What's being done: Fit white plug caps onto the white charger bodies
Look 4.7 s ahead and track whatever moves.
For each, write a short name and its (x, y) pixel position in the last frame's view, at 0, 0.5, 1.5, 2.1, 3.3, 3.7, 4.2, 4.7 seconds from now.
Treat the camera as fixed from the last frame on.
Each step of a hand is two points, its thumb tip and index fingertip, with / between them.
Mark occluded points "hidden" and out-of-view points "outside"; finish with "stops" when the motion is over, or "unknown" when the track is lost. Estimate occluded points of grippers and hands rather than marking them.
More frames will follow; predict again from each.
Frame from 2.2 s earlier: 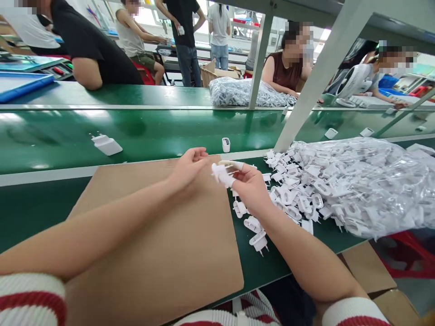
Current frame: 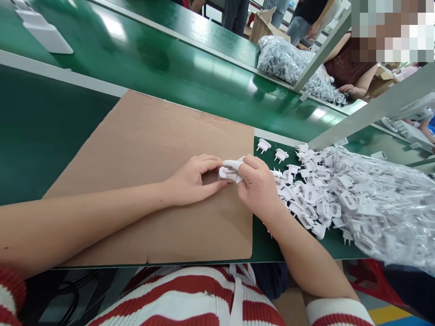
white plug cap: (224, 172) (225, 172) (224, 90) (217, 90) (177, 67) stops
white charger body: (223, 175) (226, 177) (226, 96) (219, 96) (179, 77) stops
white plug cap: hidden hidden hidden (225, 151) (214, 150) (239, 144) (244, 159) (240, 175)
white charger body: hidden hidden hidden (329, 132) (294, 125) (259, 122) (237, 171) (235, 175)
left hand: (229, 181)/(231, 174) (225, 164)/(229, 168) (243, 99)/(236, 94) (251, 99)/(244, 75) (285, 128)/(291, 123) (264, 128)/(263, 119) (243, 185)/(243, 169) (242, 181)/(242, 176)
right hand: (244, 176)/(234, 180) (245, 178)/(232, 174) (257, 167)/(257, 152) (256, 160)/(254, 149) (256, 170)/(251, 163) (267, 148)/(263, 143) (259, 158)/(257, 149) (253, 172)/(245, 166)

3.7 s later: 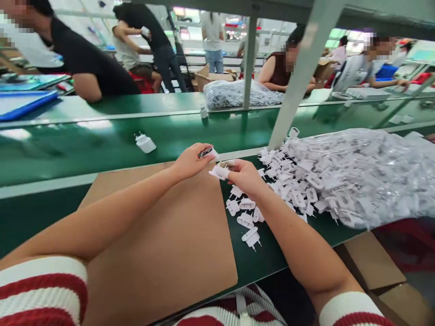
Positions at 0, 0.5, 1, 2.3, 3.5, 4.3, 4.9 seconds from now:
white plug cap: (219, 172) (226, 184) (228, 200) (223, 203) hidden (131, 148) (131, 148)
white charger body: (209, 153) (201, 204) (202, 208) (212, 208) (138, 153) stops
white plug cap: hidden hidden hidden hidden hidden (229, 162) (193, 200)
white charger body: hidden hidden hidden (241, 142) (241, 142) (205, 161) (185, 209)
left hand: (216, 156)/(214, 148) (207, 216)/(206, 200) (203, 213)/(206, 207) (202, 212)/(202, 210) (216, 139)/(207, 131) (213, 162)/(211, 152) (197, 216)/(197, 203)
right hand: (212, 174)/(212, 170) (195, 190)/(201, 180) (205, 201)/(194, 200) (208, 205)/(198, 209) (236, 174)/(233, 174) (226, 160)/(227, 157) (195, 199)/(195, 193)

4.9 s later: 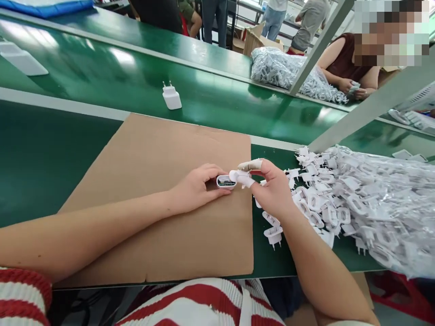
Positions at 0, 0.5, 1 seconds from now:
white plug cap: (236, 176) (222, 181) (221, 180)
right hand: (239, 176)/(239, 170) (231, 180)/(226, 174) (236, 180)/(227, 176)

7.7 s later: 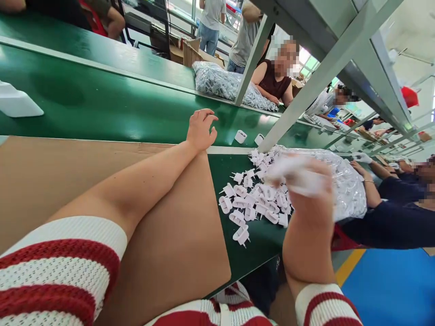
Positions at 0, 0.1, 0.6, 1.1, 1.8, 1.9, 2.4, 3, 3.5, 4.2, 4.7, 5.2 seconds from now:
white plug cap: (239, 177) (239, 177) (237, 173) (250, 160) (193, 201) (193, 201) (192, 201) (193, 201) (179, 150) (136, 112) stops
white charger body: (241, 137) (241, 137) (241, 137) (228, 144) (178, 210) (175, 208) (165, 208) (160, 211) (179, 161) (31, 120) stops
white plug cap: hidden hidden hidden hidden hidden hidden hidden hidden (229, 191) (230, 173) (226, 175) (194, 199)
white charger body: (260, 140) (260, 140) (260, 140) (260, 140) (260, 140) (260, 140) (260, 140) (260, 140) (260, 140) (178, 132) (198, 190) (196, 203)
left hand: (213, 131)/(216, 121) (214, 131)/(217, 124) (225, 141)/(221, 122) (226, 151)/(217, 143) (207, 211)/(202, 206) (208, 211)/(203, 207) (207, 210)/(203, 207) (208, 209)/(203, 207) (190, 164)/(182, 159) (193, 135)/(172, 124) (202, 194)/(206, 174) (206, 208)/(206, 201)
right hand: (259, 177)/(251, 169) (252, 173)/(242, 162) (246, 179)/(238, 173) (251, 167)/(247, 156) (205, 200)/(200, 193) (206, 199)/(199, 194) (209, 197)/(198, 192) (210, 198)/(200, 197) (232, 191)/(217, 177) (228, 169)/(231, 168) (226, 179)/(226, 171) (211, 197)/(197, 190)

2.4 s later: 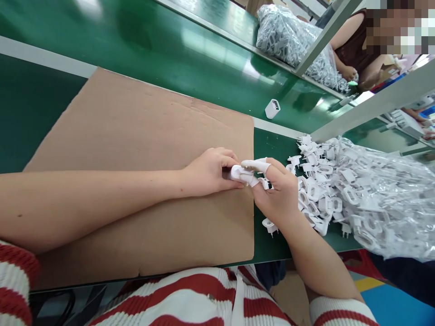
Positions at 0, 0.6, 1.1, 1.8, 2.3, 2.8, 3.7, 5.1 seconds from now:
white plug cap: (237, 172) (237, 173) (231, 113) (196, 57) stops
white charger body: (233, 175) (231, 178) (242, 122) (108, 10) stops
white plug cap: hidden hidden (271, 174) (285, 155) (290, 156) (243, 171) (239, 172) (251, 174)
white charger body: (273, 109) (273, 109) (273, 109) (233, 91) (254, 165) (240, 175) (236, 175) (257, 179)
left hand: (246, 186)/(242, 181) (247, 185)/(241, 181) (238, 131)/(230, 124) (245, 100)/(225, 81) (245, 168)/(252, 148) (247, 184)/(246, 177) (245, 183)/(239, 181) (244, 180)/(237, 173)
right hand: (253, 174)/(244, 165) (253, 175)/(244, 171) (274, 175)/(262, 155) (283, 149)/(283, 149) (284, 160)/(283, 150) (256, 175)/(246, 163) (259, 178)/(244, 182) (247, 177)/(236, 174)

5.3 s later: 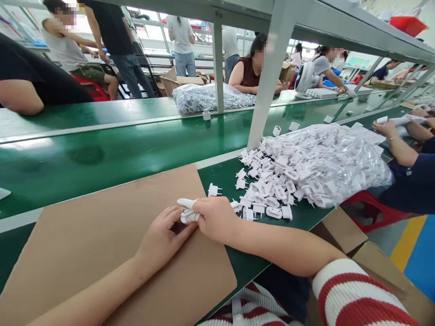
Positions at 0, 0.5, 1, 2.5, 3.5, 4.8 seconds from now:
white plug cap: (188, 216) (192, 216) (176, 198) (142, 155) stops
white charger body: (186, 218) (189, 221) (188, 202) (147, 161) stops
white plug cap: hidden hidden hidden (209, 188) (218, 168) (193, 209)
white charger body: (277, 130) (277, 130) (277, 130) (277, 130) (202, 172) (185, 215)
left hand: (197, 221)/(193, 218) (196, 219)/(194, 215) (198, 199)/(197, 192) (206, 151)/(206, 144) (207, 172)/(208, 163) (201, 214)/(202, 214)
right hand: (198, 217)/(186, 216) (197, 214)/(185, 187) (218, 192)/(206, 178) (213, 185)/(208, 177) (217, 164)/(224, 169) (204, 203)/(194, 208)

